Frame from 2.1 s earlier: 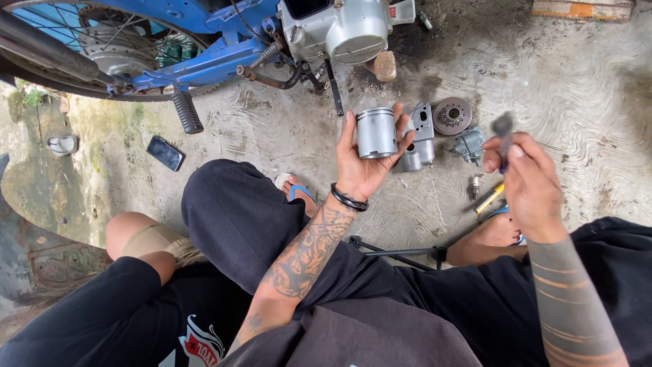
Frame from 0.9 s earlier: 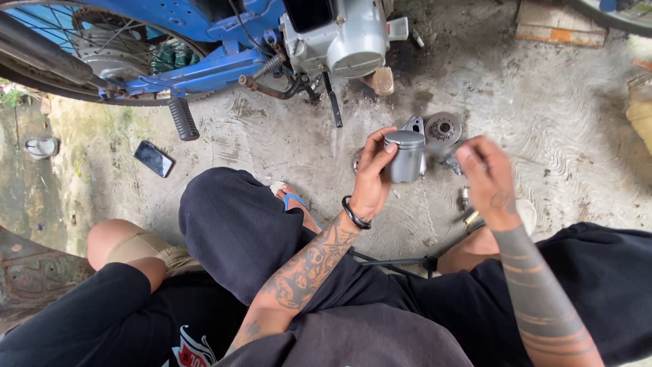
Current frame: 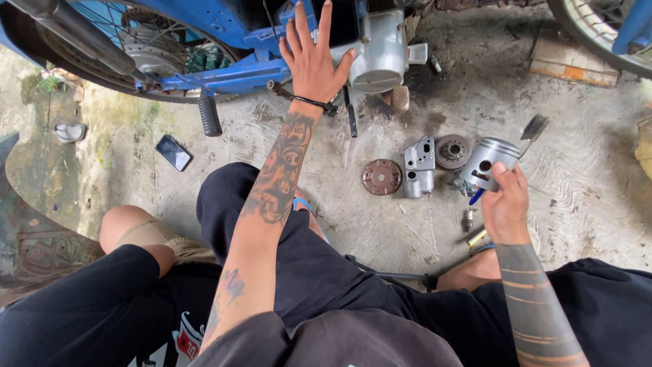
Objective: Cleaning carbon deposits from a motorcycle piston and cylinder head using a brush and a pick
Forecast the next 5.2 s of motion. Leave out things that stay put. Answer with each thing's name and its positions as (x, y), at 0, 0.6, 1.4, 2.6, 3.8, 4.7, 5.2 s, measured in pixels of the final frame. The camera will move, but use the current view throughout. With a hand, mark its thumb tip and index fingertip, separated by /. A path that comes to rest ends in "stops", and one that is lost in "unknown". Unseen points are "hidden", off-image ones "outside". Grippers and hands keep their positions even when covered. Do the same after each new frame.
silver metal piston: (491, 164) (487, 167) (409, 187) (396, 186) stops
small wire brush with blue handle: (509, 158) (510, 159) (435, 179) (445, 179) (457, 174) (446, 178) (444, 181)
left hand: (359, 52)/(327, 8) (375, 55)/(338, 4) (411, 180)/(413, 165) (385, 167)/(398, 167) (389, 160)/(400, 168) (392, 161)/(398, 172) (392, 162)/(399, 173)
right hand: (496, 165)/(496, 162) (494, 167)/(495, 156) (420, 187)/(424, 181) (420, 182)/(425, 179) (429, 179)/(435, 176) (415, 185)/(430, 182) (415, 186)/(432, 183)

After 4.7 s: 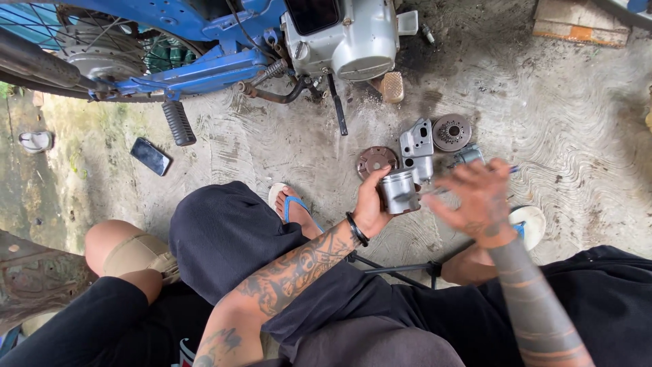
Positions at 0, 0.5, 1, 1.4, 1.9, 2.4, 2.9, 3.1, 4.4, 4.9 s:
small wire brush with blue handle: (454, 185) (453, 187) (470, 176) (463, 181) (466, 175) (443, 186) (472, 170) (434, 193) (449, 191) (458, 190)
left hand: (392, 162)/(398, 171) (391, 164)/(399, 174) (391, 164)/(401, 175) (391, 164)/(402, 174) (391, 165)/(402, 176) (388, 166)/(401, 176) (389, 166)/(406, 177) (385, 167)/(401, 176) (391, 170)/(410, 179) (391, 167)/(408, 177)
right hand: (421, 194)/(436, 188) (421, 195)/(438, 188) (432, 187)/(452, 181) (427, 189)/(445, 183) (427, 189)/(444, 184) (413, 197)/(431, 188) (434, 182)/(450, 179) (408, 203)/(425, 193) (412, 205)/(443, 195) (416, 206)/(447, 195)

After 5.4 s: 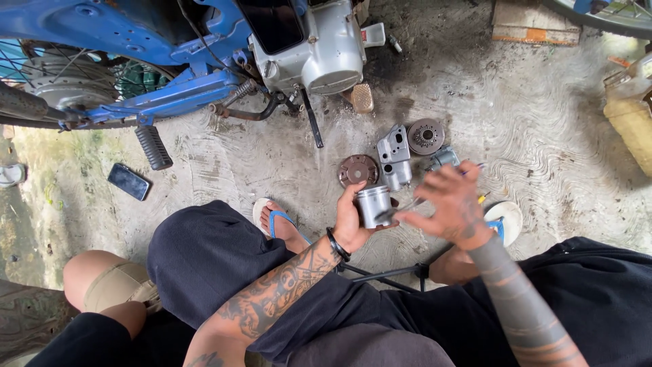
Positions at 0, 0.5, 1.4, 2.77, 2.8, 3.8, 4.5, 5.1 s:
small wire brush with blue handle: (428, 195) (444, 188) (426, 187) (435, 190) (433, 191) (433, 179) (428, 179) (423, 182)
left hand: (366, 179)/(387, 186) (370, 180)/(390, 187) (369, 185)/(383, 187) (375, 185)/(397, 182) (375, 186)/(398, 182) (368, 174)/(398, 176) (352, 166)/(384, 178) (351, 166)/(388, 179)
right hand: (394, 211)/(422, 199) (403, 204)/(433, 194) (391, 203)/(418, 189) (408, 196)/(431, 192) (408, 196)/(431, 191) (407, 186)/(429, 183) (402, 183)/(424, 181) (399, 187)/(421, 184)

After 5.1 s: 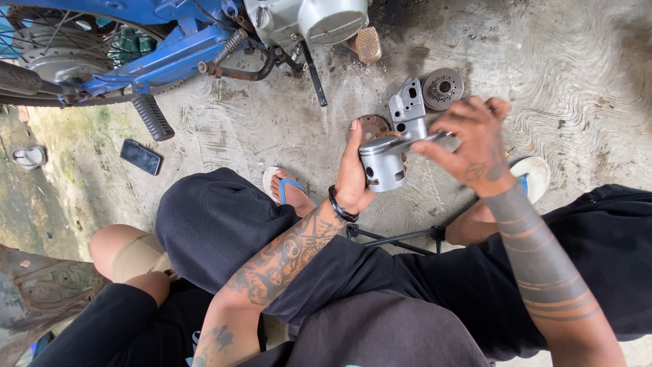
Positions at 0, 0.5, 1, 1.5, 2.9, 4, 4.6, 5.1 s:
silver metal piston: (383, 164) (383, 162) (381, 167) (384, 164) (387, 179) (386, 175) stops
left hand: (357, 123)/(399, 136) (350, 121)/(388, 132) (354, 126)/(393, 139) (364, 124)/(395, 135) (353, 138)/(398, 130) (346, 136)/(389, 122) (340, 132)/(390, 118) (348, 154)/(391, 125)
right hand: (411, 142)/(435, 138) (417, 138)/(440, 136) (403, 145)/(429, 141) (406, 141)/(434, 138) (411, 140)/(430, 147) (409, 150)/(431, 156) (422, 139)/(441, 152) (425, 147)/(437, 153)

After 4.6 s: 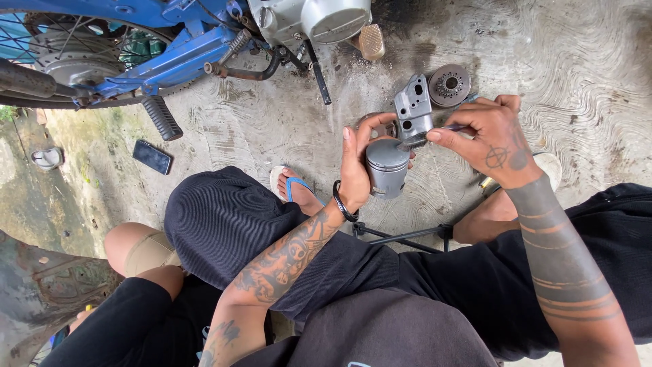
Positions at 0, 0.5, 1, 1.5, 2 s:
silver metal piston: (387, 167) (386, 171) (396, 173) stops
small wire brush with blue handle: (450, 129) (453, 131) (441, 139) stops
left hand: (342, 130)/(392, 116) (349, 151)/(393, 122) (369, 181)/(397, 125) (378, 184)/(398, 127) (377, 180)/(395, 123)
right hand: (424, 136)/(444, 149) (428, 144)/(441, 150) (420, 145)/(442, 149) (417, 143)/(442, 144) (412, 151)/(428, 146)

